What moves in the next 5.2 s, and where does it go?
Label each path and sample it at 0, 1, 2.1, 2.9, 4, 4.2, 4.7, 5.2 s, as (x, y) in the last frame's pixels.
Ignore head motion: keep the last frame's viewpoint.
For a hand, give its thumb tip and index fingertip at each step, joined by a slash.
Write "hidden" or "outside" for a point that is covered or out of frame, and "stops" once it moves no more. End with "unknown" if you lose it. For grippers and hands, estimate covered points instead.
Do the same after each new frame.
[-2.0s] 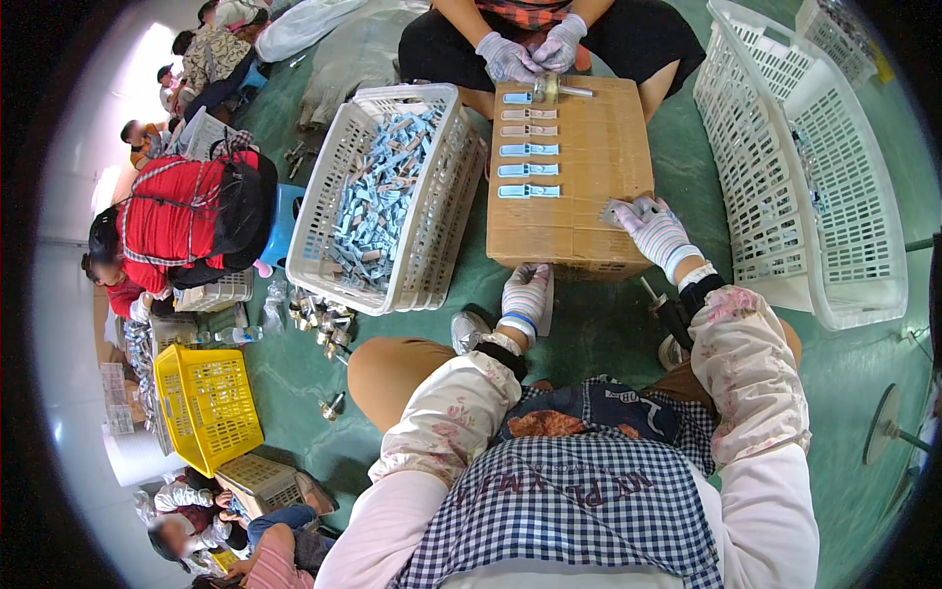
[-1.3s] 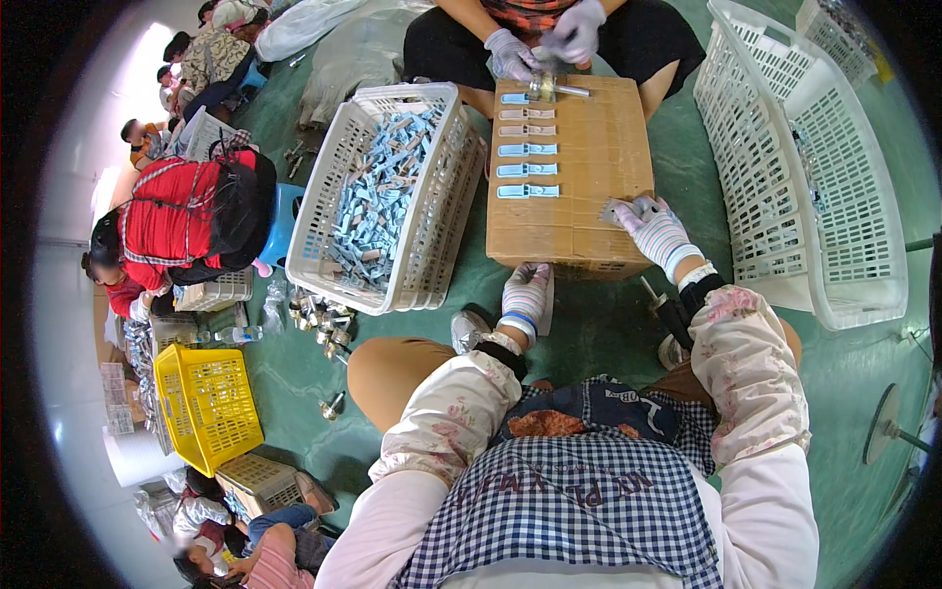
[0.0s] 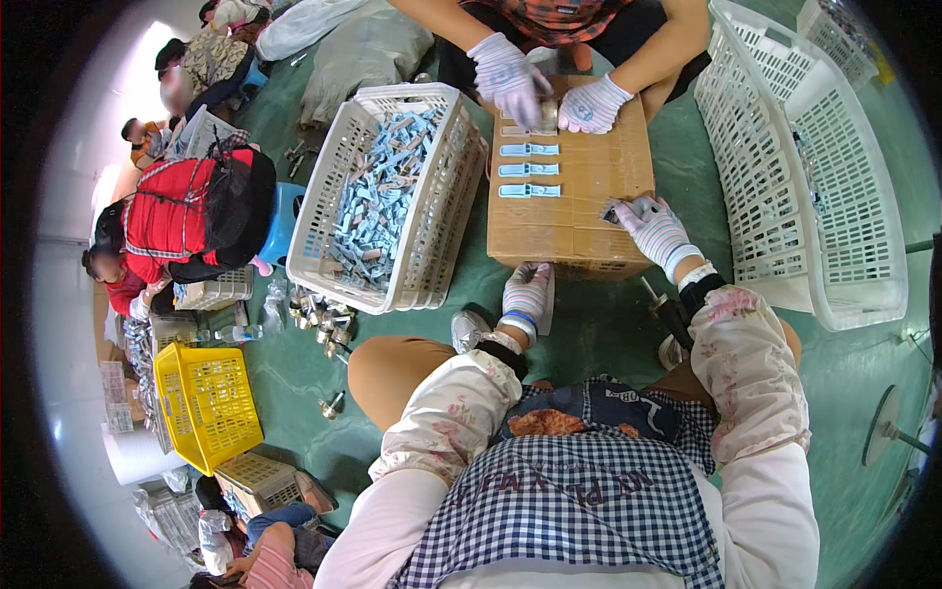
roll of clear tape: (548, 302) (547, 304) (549, 310) (565, 313) (563, 351) (554, 323) (536, 307) (538, 305)
serrated metal tape cutter: (611, 212) (617, 216) (630, 268) (648, 268) (647, 273) (642, 274) (627, 268) (628, 265)
left hand: (543, 262)/(542, 263) (543, 260)/(543, 261) (547, 262)/(547, 262) (565, 260)/(543, 268) (566, 311)/(567, 310) (561, 305)/(552, 280) (533, 271)/(532, 263) (540, 266)/(538, 264)
right hand: (616, 211)/(632, 206) (617, 223)/(619, 210) (625, 268)/(645, 261) (641, 271)/(658, 261) (644, 273)/(659, 265) (639, 273)/(654, 265) (624, 265)/(640, 255) (625, 266)/(641, 256)

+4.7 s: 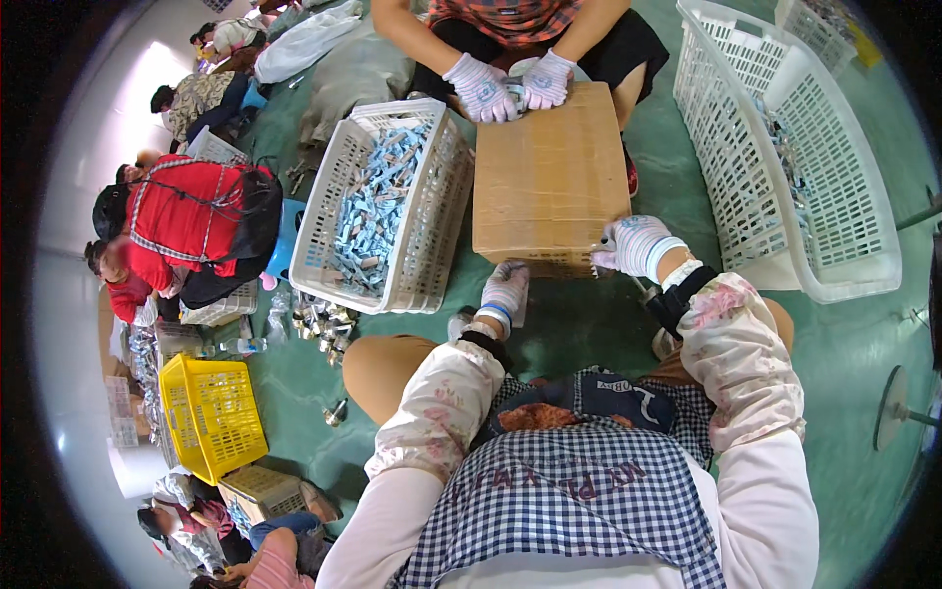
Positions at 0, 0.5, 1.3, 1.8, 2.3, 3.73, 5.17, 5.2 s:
roll of clear tape: (521, 299) (523, 297) (524, 297) (522, 300) (507, 311) (462, 357) stops
serrated metal tape cutter: (601, 253) (602, 251) (601, 252) (598, 252) (588, 260) (486, 321) (452, 322) (454, 320)
left hand: (517, 264)/(516, 257) (523, 259)/(522, 257) (524, 262)/(523, 257) (521, 261)/(520, 257) (486, 270)/(482, 265) (461, 330)/(462, 322) (451, 335)/(454, 330) (450, 335)/(453, 329)
right hand: (596, 250)/(614, 241) (598, 251)/(616, 242) (597, 252)/(615, 243) (594, 252)/(613, 245) (583, 261)/(602, 251) (481, 327)/(497, 310) (438, 316)/(455, 334) (438, 316)/(455, 334)

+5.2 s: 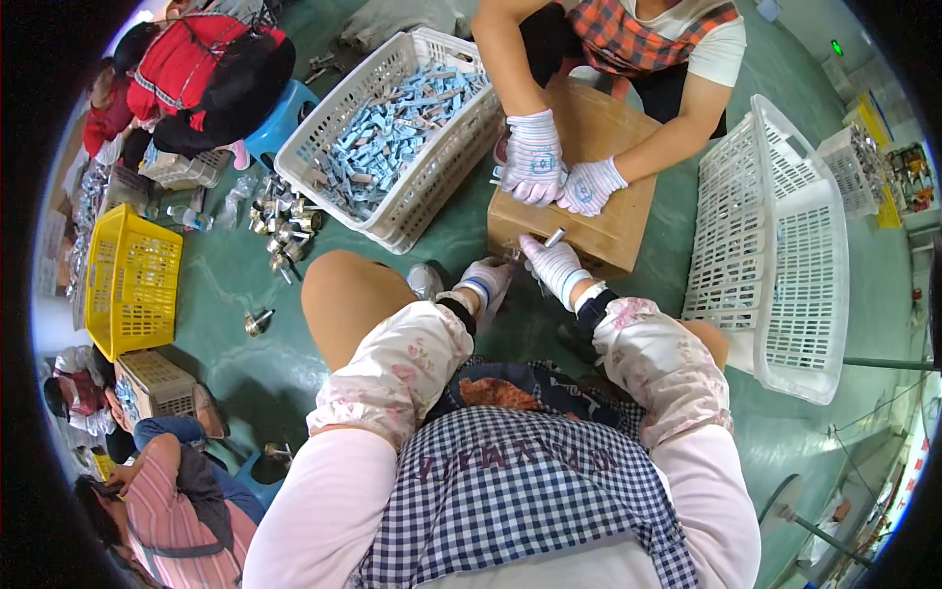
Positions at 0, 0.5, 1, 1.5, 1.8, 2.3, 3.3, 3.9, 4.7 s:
roll of clear tape: (495, 299) (552, 283) (644, 149) (633, 121) (634, 115) (630, 98) (644, 98) stops
serrated metal tape cutter: (536, 247) (610, 226) (693, 188) (673, 153) stops
left hand: (505, 264)/(503, 259) (571, 248)/(571, 253) (660, 117)/(653, 126) (642, 86)/(642, 101) (641, 80)/(640, 94) (635, 72)/(637, 78) (646, 64)/(651, 76) stops
right hand: (520, 235)/(525, 263) (592, 218)/(603, 240) (691, 178)/(695, 181) (673, 141)/(681, 155) stops

